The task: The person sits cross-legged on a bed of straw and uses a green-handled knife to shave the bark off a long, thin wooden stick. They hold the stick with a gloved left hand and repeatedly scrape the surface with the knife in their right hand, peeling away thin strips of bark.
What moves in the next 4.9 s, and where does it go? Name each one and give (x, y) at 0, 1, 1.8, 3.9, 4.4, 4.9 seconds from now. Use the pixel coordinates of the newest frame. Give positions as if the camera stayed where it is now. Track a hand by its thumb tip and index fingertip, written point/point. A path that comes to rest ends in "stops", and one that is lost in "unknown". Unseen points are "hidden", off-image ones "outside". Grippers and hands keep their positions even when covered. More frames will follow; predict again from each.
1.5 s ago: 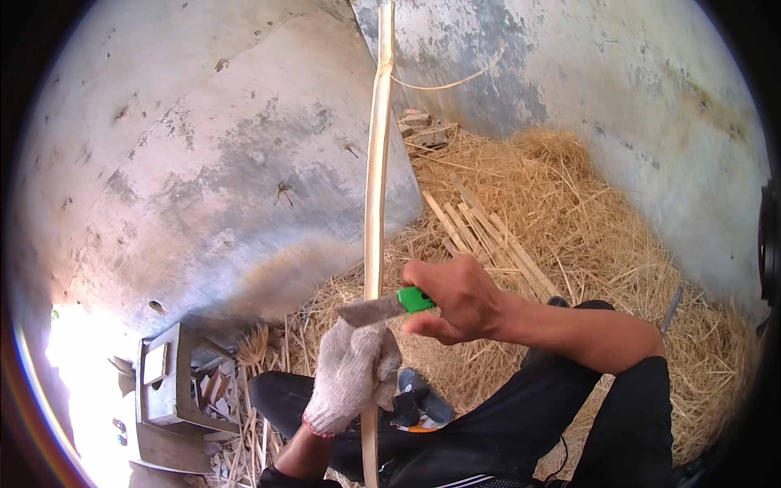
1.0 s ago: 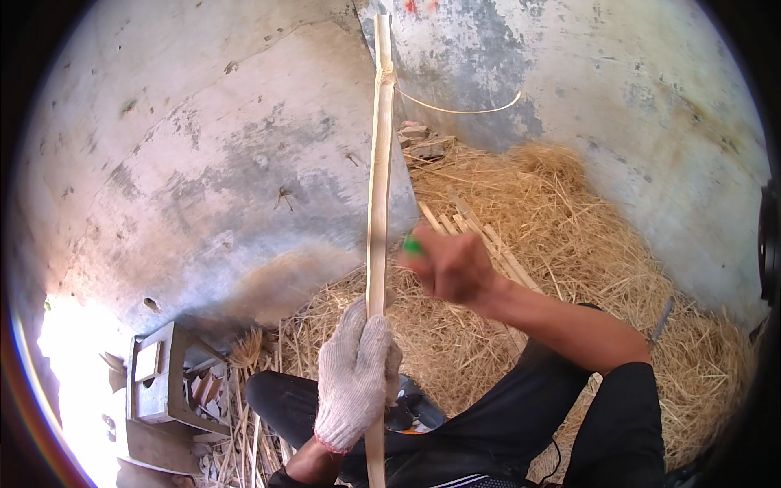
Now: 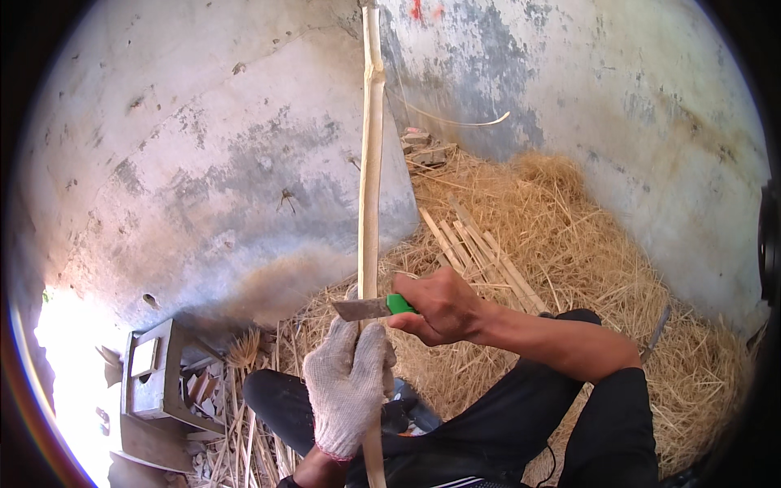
long split bamboo stick: (367, 238) (362, 256) (358, 264) (366, 257) (365, 257) (386, 268)
green-handled knife: (389, 305) (379, 307) (374, 304) (391, 268) (376, 275) (414, 219)
left hand: (376, 330)/(373, 316) (356, 311)/(372, 323) (344, 314)/(365, 319) (353, 307)/(374, 331) (352, 317)/(372, 342) (372, 324)/(389, 350)
right hand: (387, 324)/(409, 302) (383, 321)/(404, 298) (371, 318)/(397, 296) (392, 279)/(411, 270) (378, 286)/(403, 272) (412, 232)/(432, 233)

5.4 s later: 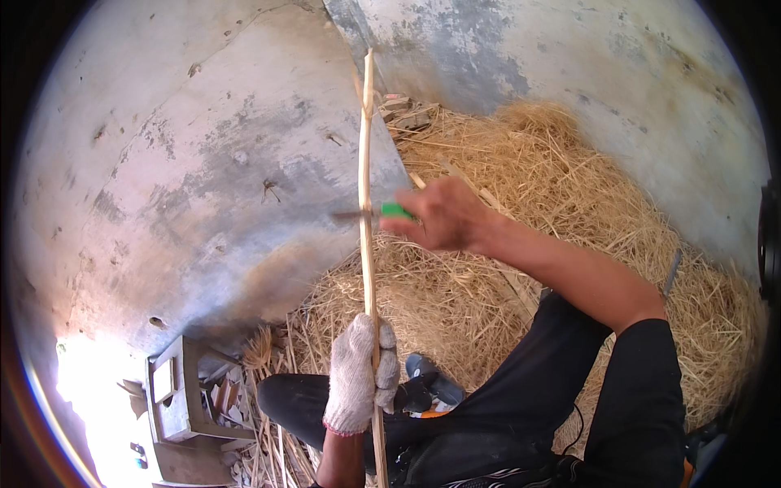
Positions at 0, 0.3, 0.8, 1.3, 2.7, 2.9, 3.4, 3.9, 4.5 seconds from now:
long split bamboo stick: (367, 254) (371, 253) (366, 259) (357, 245) (264, 212) (299, 210) (339, 221) (359, 228) (413, 233)
green-handled knife: (383, 211) (410, 192) (391, 217) (376, 255) (397, 205) (393, 230) (384, 256) (384, 263) (473, 82)
left hand: (363, 316)/(387, 341) (368, 319)/(390, 340) (364, 326)/(391, 346) (358, 322)/(386, 343) (292, 300)/(301, 301) (316, 319)/(322, 313) (356, 342)/(352, 326) (387, 355)/(375, 322) (424, 358)/(424, 338)
right hand: (388, 216)/(414, 210) (409, 207)/(425, 203) (388, 243)/(411, 228) (375, 272)/(392, 261) (395, 222)/(415, 212) (389, 256)/(407, 235) (382, 280)/(399, 250) (380, 287)/(406, 254) (463, 96)/(460, 116)

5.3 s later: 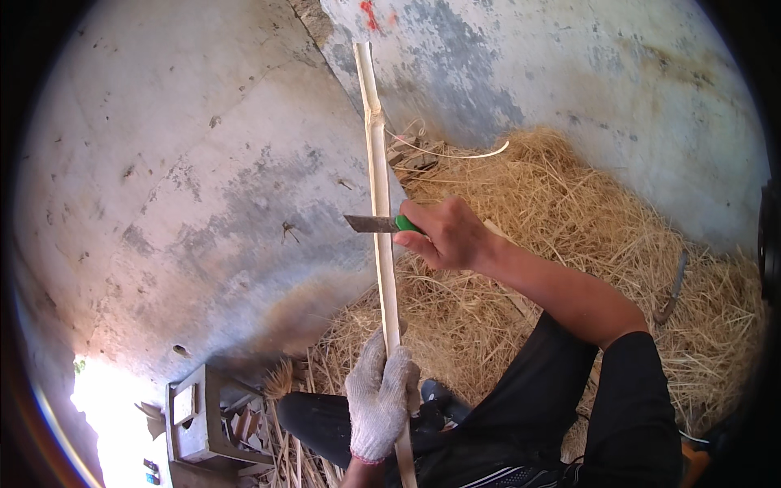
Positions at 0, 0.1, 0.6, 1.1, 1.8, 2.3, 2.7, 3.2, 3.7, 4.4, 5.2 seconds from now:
long split bamboo stick: (384, 259) (382, 258) (378, 273) (363, 274) (380, 279) (347, 282) (336, 267) (344, 269) (342, 270) (373, 267) (371, 251)
green-handled knife: (397, 223) (393, 228) (386, 245) (372, 219) (408, 175) (426, 187) (403, 176) (453, 221) (449, 227) (407, 295) (408, 195)
left hand: (400, 349)/(395, 329) (400, 350)/(394, 329) (398, 354)/(396, 334) (385, 338)/(385, 323) (385, 332)/(397, 320) (338, 326)/(368, 312) (353, 324)/(359, 307) (380, 331)/(357, 301) (377, 362)/(383, 350) (390, 332)/(403, 320) (386, 287)/(399, 278)
right hand: (392, 245)/(411, 234) (391, 257)/(410, 242) (389, 264)/(410, 242) (376, 228)/(402, 213) (407, 164)/(435, 193) (426, 189)/(456, 205) (399, 192)/(420, 177) (455, 237)/(463, 225) (451, 242)/(454, 231) (413, 298)/(405, 285) (410, 194)/(408, 190)

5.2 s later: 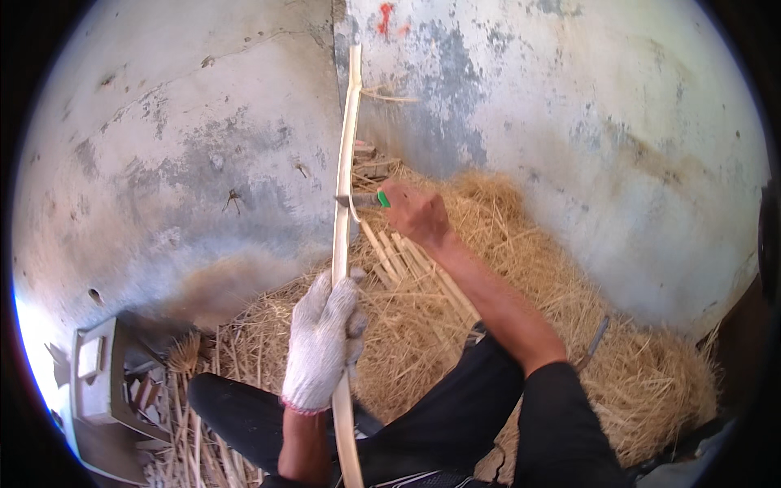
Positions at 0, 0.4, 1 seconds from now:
long split bamboo stick: (340, 242) (325, 242) (333, 287)
green-handled knife: (379, 199) (360, 223) (345, 291)
left hand: (348, 281)/(359, 275) (316, 284)/(339, 286) (316, 349)/(334, 370)
right hand: (382, 199)/(382, 195) (358, 236)/(364, 234) (353, 271)/(375, 259)

